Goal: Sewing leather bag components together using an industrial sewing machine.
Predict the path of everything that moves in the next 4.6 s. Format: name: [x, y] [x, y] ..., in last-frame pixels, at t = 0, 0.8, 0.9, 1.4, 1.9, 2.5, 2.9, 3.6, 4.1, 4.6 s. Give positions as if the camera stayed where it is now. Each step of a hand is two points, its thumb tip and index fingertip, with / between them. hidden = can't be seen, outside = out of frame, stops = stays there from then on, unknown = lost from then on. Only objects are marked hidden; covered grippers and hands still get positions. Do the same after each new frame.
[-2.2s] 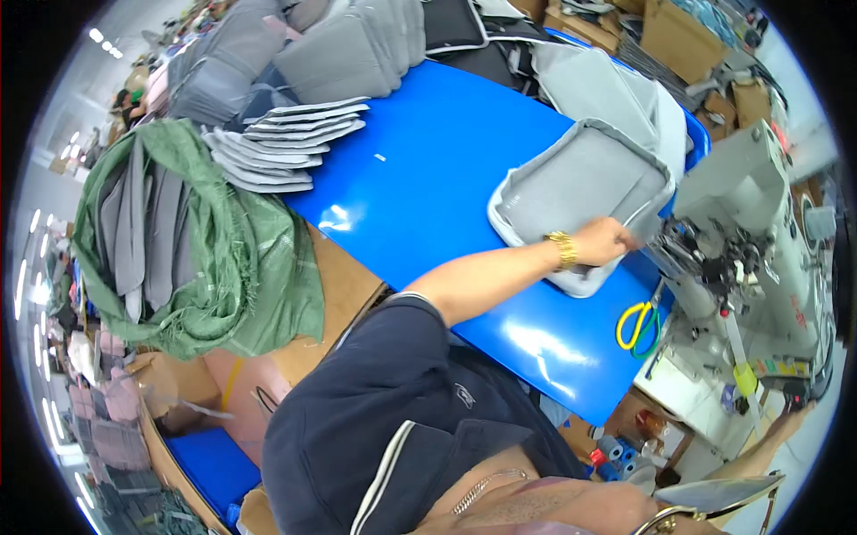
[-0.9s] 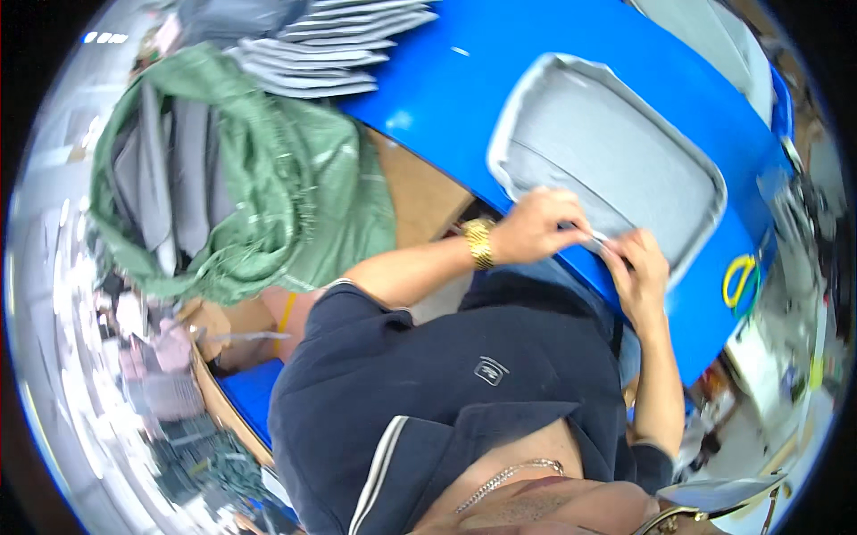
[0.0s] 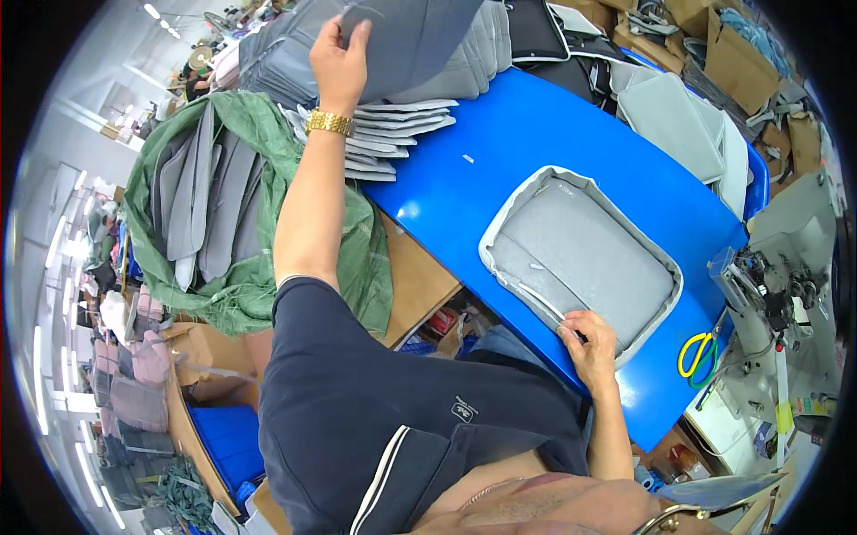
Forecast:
light gray tray-shaped bag body: [583, 261] [568, 340] [568, 340] [572, 296] [548, 315] [580, 318] [591, 345] [610, 360] [656, 355] [709, 319]
flat gray bag panel: [388, 33] [595, 193] [593, 206] [581, 242] [568, 277] [605, 231] [591, 238] [613, 233] [642, 240] [675, 264]
left hand: [368, 29]/[360, 24] [509, 109]/[517, 98] [500, 127]/[510, 118] [526, 316]/[533, 306] [521, 319]/[530, 314] [563, 264]/[568, 263] [568, 251]/[574, 248] [610, 248]/[608, 237] [654, 246]/[653, 231] [704, 246]/[705, 239]
right hand: [565, 331]/[569, 326] [686, 292]/[681, 284] [687, 295]/[685, 286] [674, 293]/[677, 275] [566, 324]/[569, 319] [625, 310]/[626, 293] [638, 330]/[631, 327] [636, 337]/[649, 337] [665, 335]/[670, 342] [704, 306]/[698, 322]

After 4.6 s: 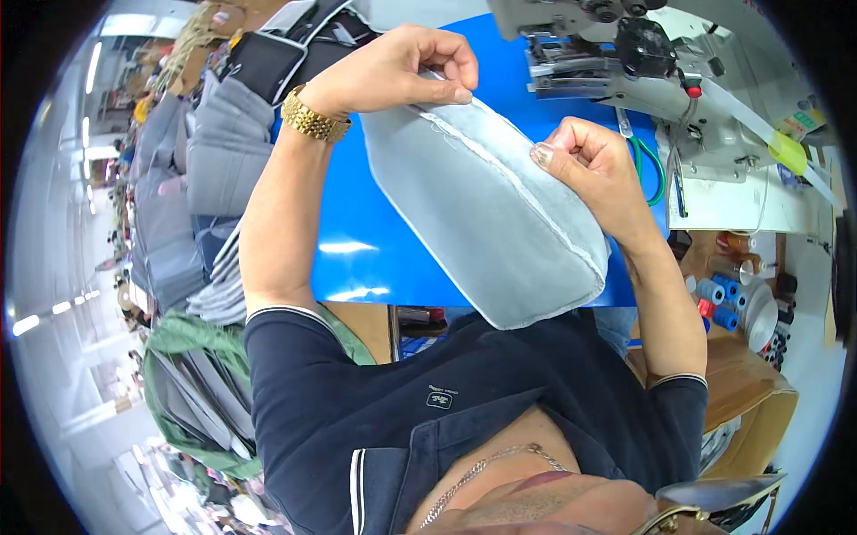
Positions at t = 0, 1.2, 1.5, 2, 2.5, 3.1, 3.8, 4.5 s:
light gray tray-shaped bag body: [482, 207] [537, 124] [567, 91] [610, 94] [605, 95] [590, 89] [518, 51] [533, 85]
flat gray bag panel: [502, 123] [551, 142] [550, 130] [550, 139] [550, 145] [556, 164] [545, 106] [555, 98]
left hand: [467, 100]/[465, 89] [490, 60]/[493, 25] [533, 204]/[570, 138] [535, 197]/[552, 130] [545, 189]/[555, 124] [546, 152]/[559, 129] [533, 107]/[531, 79] [517, 155]/[555, 94]
right hand: [537, 150]/[553, 168] [548, 91]/[547, 108] [561, 135]/[548, 107] [550, 158]/[538, 113] [547, 168]/[539, 119] [554, 153]/[539, 119] [560, 115]/[547, 108] [539, 132]/[524, 126]

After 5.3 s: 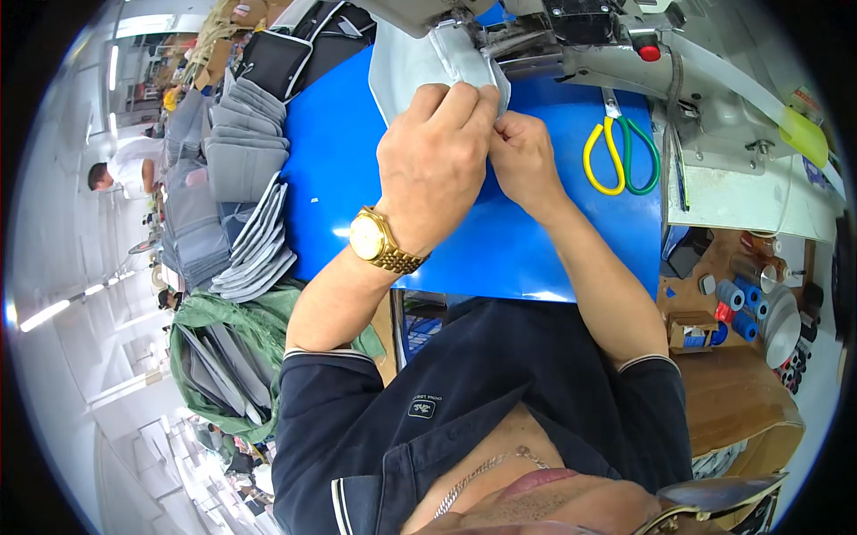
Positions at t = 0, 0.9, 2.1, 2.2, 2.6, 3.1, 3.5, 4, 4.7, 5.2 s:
light gray tray-shaped bag body: [426, 70] [427, 153] [426, 120] [423, 115] [430, 114] [402, 85] [413, 100] [409, 115] [387, 109] [411, 89]
flat gray bag panel: [498, 87] [481, 127] [500, 178] [496, 181] [510, 182] [499, 130] [492, 126] [489, 130] [477, 126] [502, 103]
left hand: [476, 128]/[492, 97] [463, 71]/[447, 22] [455, 185]/[479, 128] [443, 173]/[459, 132] [497, 161]/[505, 147] [490, 86]/[493, 76] [448, 150]/[429, 139] [415, 167]/[404, 156] [441, 119]/[468, 75] [466, 139]/[480, 115]
right hand: [472, 121]/[474, 142] [479, 93]/[489, 114] [500, 156]/[508, 184] [504, 155]/[496, 177] [514, 147]/[500, 162] [502, 85]/[496, 105] [519, 146]/[506, 136] [463, 148]/[455, 141] [502, 121]/[526, 144] [488, 127]/[491, 147]

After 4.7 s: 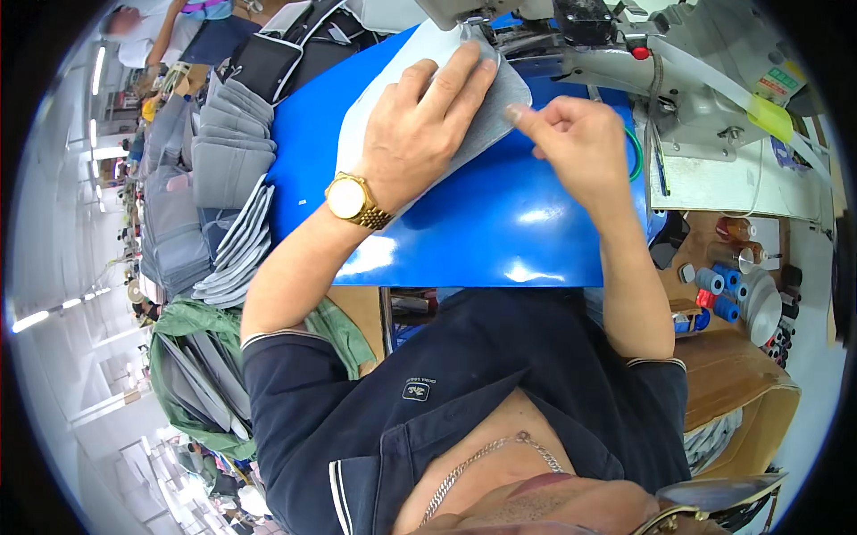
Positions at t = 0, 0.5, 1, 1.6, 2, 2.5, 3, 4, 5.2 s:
light gray tray-shaped bag body: [408, 94] [428, 79] [427, 77] [425, 72] [430, 78] [413, 75] [398, 117] [468, 208] [483, 148]
flat gray bag panel: [489, 114] [509, 96] [510, 108] [508, 100] [507, 102] [497, 80] [443, 226] [511, 206] [526, 150]
left hand: [456, 106]/[487, 67] [479, 126]/[492, 103] [488, 113]/[498, 95] [488, 112]/[496, 93] [494, 114]/[501, 99] [495, 82]/[498, 68] [495, 67]/[493, 59] [507, 73]/[498, 59] [541, 302]/[562, 229]
right hand: [512, 110]/[530, 133] [495, 118]/[495, 137] [530, 109]/[536, 113] [490, 127]/[494, 150] [481, 128]/[480, 155] [471, 99]/[467, 126] [485, 83]/[474, 106] [485, 90]/[486, 113] [528, 227]/[546, 226]

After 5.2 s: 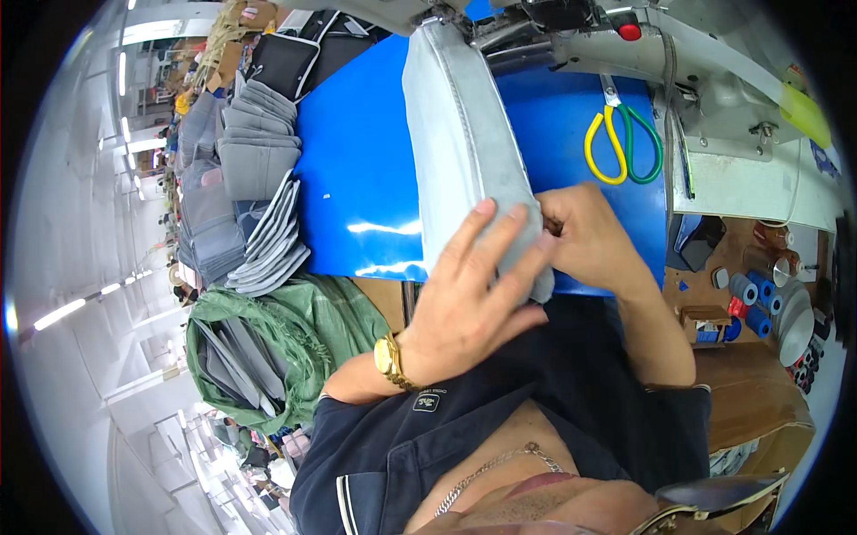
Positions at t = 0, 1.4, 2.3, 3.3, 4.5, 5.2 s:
light gray tray-shaped bag body: [469, 154] [434, 69] [438, 87] [431, 86] [436, 106] [423, 91]
flat gray bag panel: [516, 154] [501, 131] [495, 100] [513, 84] [507, 103] [498, 89]
left hand: [529, 317]/[545, 246] [479, 110]/[482, 88] [449, 141]/[426, 121] [452, 138]/[436, 119] [414, 141]/[410, 133] [470, 155]/[449, 118]
right hand: [521, 236]/[542, 234] [488, 100]/[517, 122] [511, 113]/[512, 124] [463, 149]/[466, 132] [437, 212]/[438, 209] [481, 154]/[482, 152]

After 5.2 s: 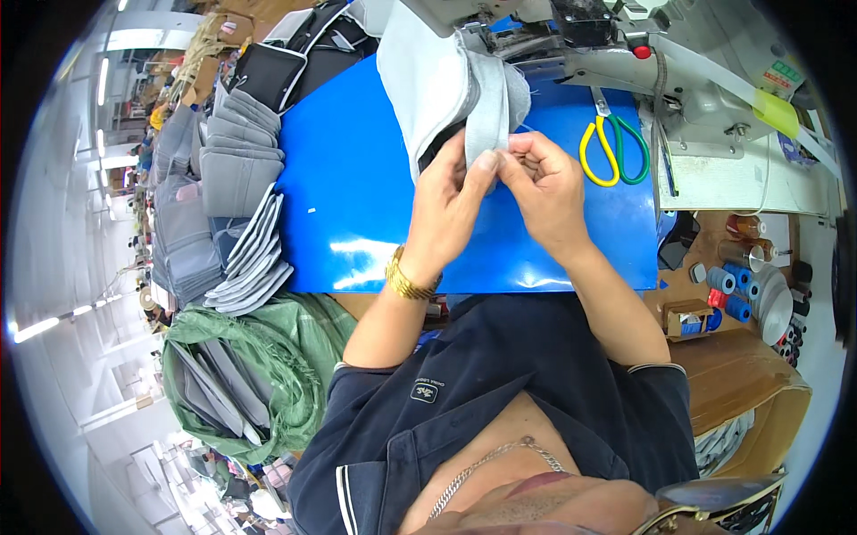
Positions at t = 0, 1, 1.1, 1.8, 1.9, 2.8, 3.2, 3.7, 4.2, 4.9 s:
light gray tray-shaped bag body: [445, 94] [447, 66] [446, 70] [441, 63] [440, 65] [457, 132] [450, 128] [469, 136] [458, 89] [441, 62]
flat gray bag panel: [516, 96] [503, 91] [503, 92] [498, 74] [496, 76] [490, 200] [510, 211] [530, 170] [523, 152] [503, 107]
left hand: [490, 155]/[468, 121] [455, 104]/[482, 77] [465, 132]/[483, 104] [492, 96]/[495, 79] [493, 99]/[495, 81] [496, 96]/[484, 95] [489, 131]/[492, 95] [506, 199]/[525, 162] [499, 132]/[512, 106] [478, 113]/[477, 90]
right hand: [497, 156]/[496, 154] [487, 117]/[497, 141] [481, 122]/[481, 147] [476, 101]/[481, 129] [476, 107]/[485, 129] [485, 126]/[498, 147] [502, 182]/[523, 191] [521, 174]/[532, 203] [513, 116]/[524, 147] [500, 134]/[518, 158]

